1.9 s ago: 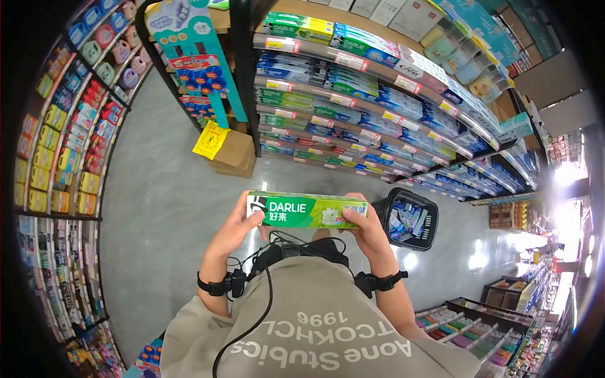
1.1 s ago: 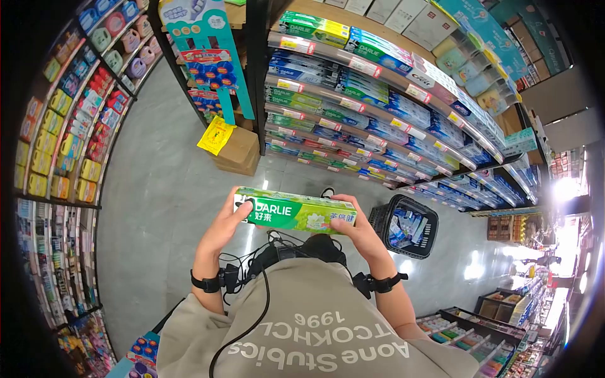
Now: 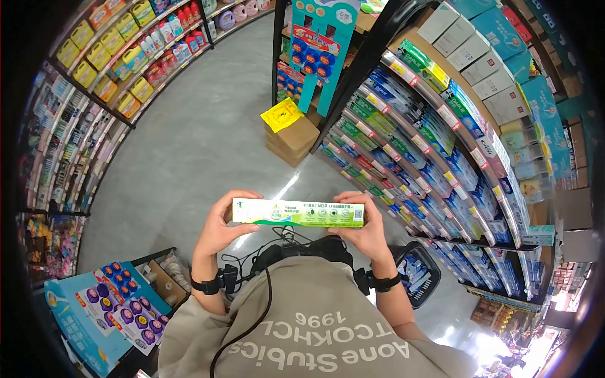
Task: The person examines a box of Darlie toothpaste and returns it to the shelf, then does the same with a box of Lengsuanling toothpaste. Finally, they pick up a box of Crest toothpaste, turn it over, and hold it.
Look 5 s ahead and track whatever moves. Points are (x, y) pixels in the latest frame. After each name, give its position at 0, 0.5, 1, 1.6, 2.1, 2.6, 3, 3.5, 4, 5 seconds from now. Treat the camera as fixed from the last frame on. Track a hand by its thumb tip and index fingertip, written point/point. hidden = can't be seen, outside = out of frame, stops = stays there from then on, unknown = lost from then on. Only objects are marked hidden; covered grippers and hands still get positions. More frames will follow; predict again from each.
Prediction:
green Darlie toothpaste box: (298, 213) (325, 215) (361, 226) (375, 222) (378, 217) (372, 221) (365, 221) (355, 224) (350, 221) (357, 231)
left hand: (259, 229)/(256, 198) (279, 214)/(280, 181) (316, 239)/(321, 179) (327, 238)/(334, 190) (332, 233)/(342, 188) (327, 235)/(337, 191) (321, 234)/(327, 188) (309, 230)/(317, 194) (301, 238)/(308, 187) (316, 240)/(323, 211)
right hand: (331, 230)/(342, 205) (361, 241)/(377, 201) (387, 256)/(406, 215) (402, 253)/(425, 207) (401, 248)/(424, 204) (394, 252)/(418, 215) (388, 253)/(411, 217) (388, 252)/(408, 212) (385, 242)/(404, 209) (383, 254)/(400, 226)

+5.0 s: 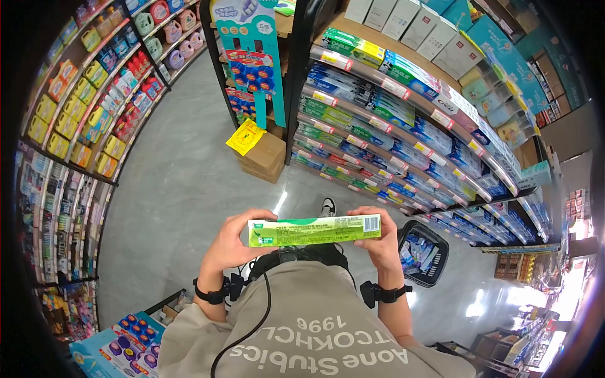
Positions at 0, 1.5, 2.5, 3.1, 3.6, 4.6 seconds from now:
green Darlie toothpaste box: (315, 231) (287, 216) (293, 217) (312, 218) (309, 212) (307, 205)
left hand: (276, 249)/(273, 220) (250, 235)/(249, 190) (256, 246)/(243, 195) (274, 244)/(271, 204) (270, 233)/(266, 196) (256, 207)/(257, 185)
right hand: (352, 246)/(362, 213) (323, 234)/(331, 207) (337, 226)/(342, 191) (348, 227)/(355, 197) (344, 227)/(352, 195) (342, 225)/(360, 186)

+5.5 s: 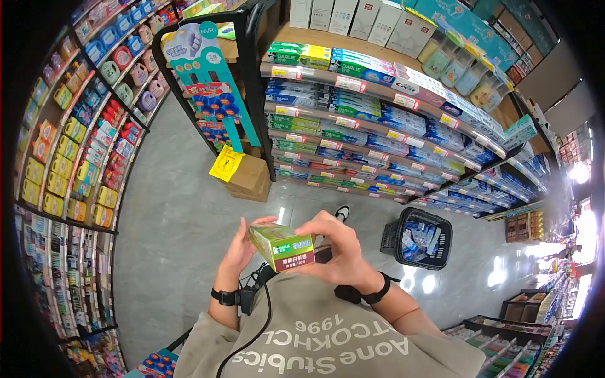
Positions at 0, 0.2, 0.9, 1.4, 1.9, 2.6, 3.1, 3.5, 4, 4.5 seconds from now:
green Darlie toothpaste box: (281, 246) (280, 248) (271, 258) (252, 263) (257, 235) (294, 200) (308, 189) (311, 169) (297, 171) (308, 209)
left hand: (244, 216)/(274, 219) (243, 214)/(270, 215) (230, 227)/(254, 223) (219, 242)/(242, 237) (214, 230)/(227, 224) (267, 208)/(242, 179) (308, 200)/(288, 158) (295, 175)/(278, 154) (286, 176)/(275, 167) (302, 218)/(292, 214)
right hand: (291, 269)/(297, 230) (294, 274)/(294, 242) (291, 283)/(288, 256) (266, 283)/(255, 254) (291, 250)/(286, 215) (336, 206)/(337, 189) (332, 206)/(327, 185) (342, 181)/(339, 166) (327, 172)/(326, 159) (312, 131)/(309, 116)

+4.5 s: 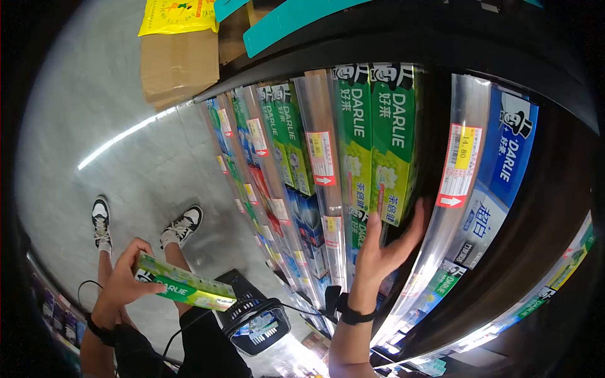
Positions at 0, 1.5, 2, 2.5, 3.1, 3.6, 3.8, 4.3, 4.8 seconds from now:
green Darlie toothpaste box: (185, 283) (171, 270) (172, 273) (174, 272) (188, 281) (306, 287) (339, 275) (389, 202) (389, 172)
green Darlie toothpaste box: (393, 142) (403, 130) (402, 128) (404, 128) (420, 131) stops
left hand: (163, 289)/(149, 255) (157, 281)/(148, 249) (159, 282)/(151, 251) (159, 280)/(152, 249) (167, 292)/(159, 253) (302, 309)/(329, 260) (347, 297)/(394, 250) (371, 193)/(430, 152) (356, 199)/(388, 137)
right hand: (373, 216)/(415, 201) (392, 174)/(421, 170) (393, 172)/(424, 169) (412, 172)/(418, 169) (343, 264)/(372, 247) (320, 323)/(340, 297) (321, 305)/(352, 292) (364, 253)/(392, 253) (383, 221)/(405, 221)

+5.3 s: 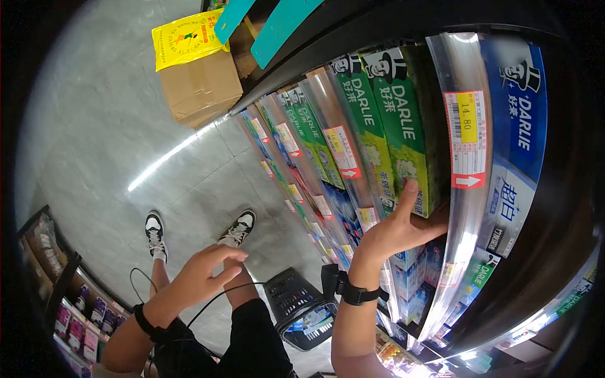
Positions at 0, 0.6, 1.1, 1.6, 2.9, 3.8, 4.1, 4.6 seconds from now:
blue and white Crest toothpaste box: hidden hidden hidden hidden (299, 318) outside outside hidden
left hand: (240, 272)/(244, 257) (214, 274)/(220, 261) (114, 329)/(115, 310) (93, 277)/(94, 273) (293, 350)/(293, 347) outside outside unknown
right hand: (418, 182)/(455, 192) (416, 179)/(453, 180) (307, 333)/(320, 310) outside (299, 325)/(299, 325) outside outside outside

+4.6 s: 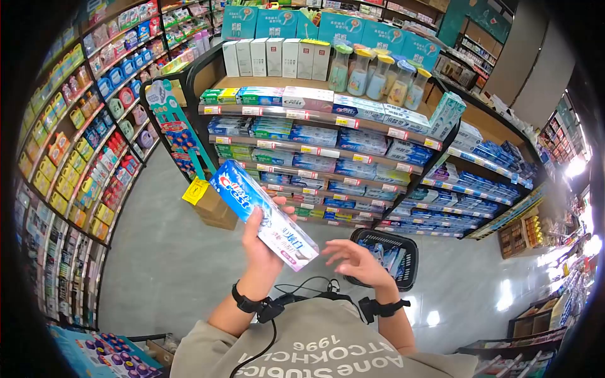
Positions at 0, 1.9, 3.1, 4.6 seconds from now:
blue and white Crest toothpaste box: (265, 215) hidden (380, 247) (315, 266)

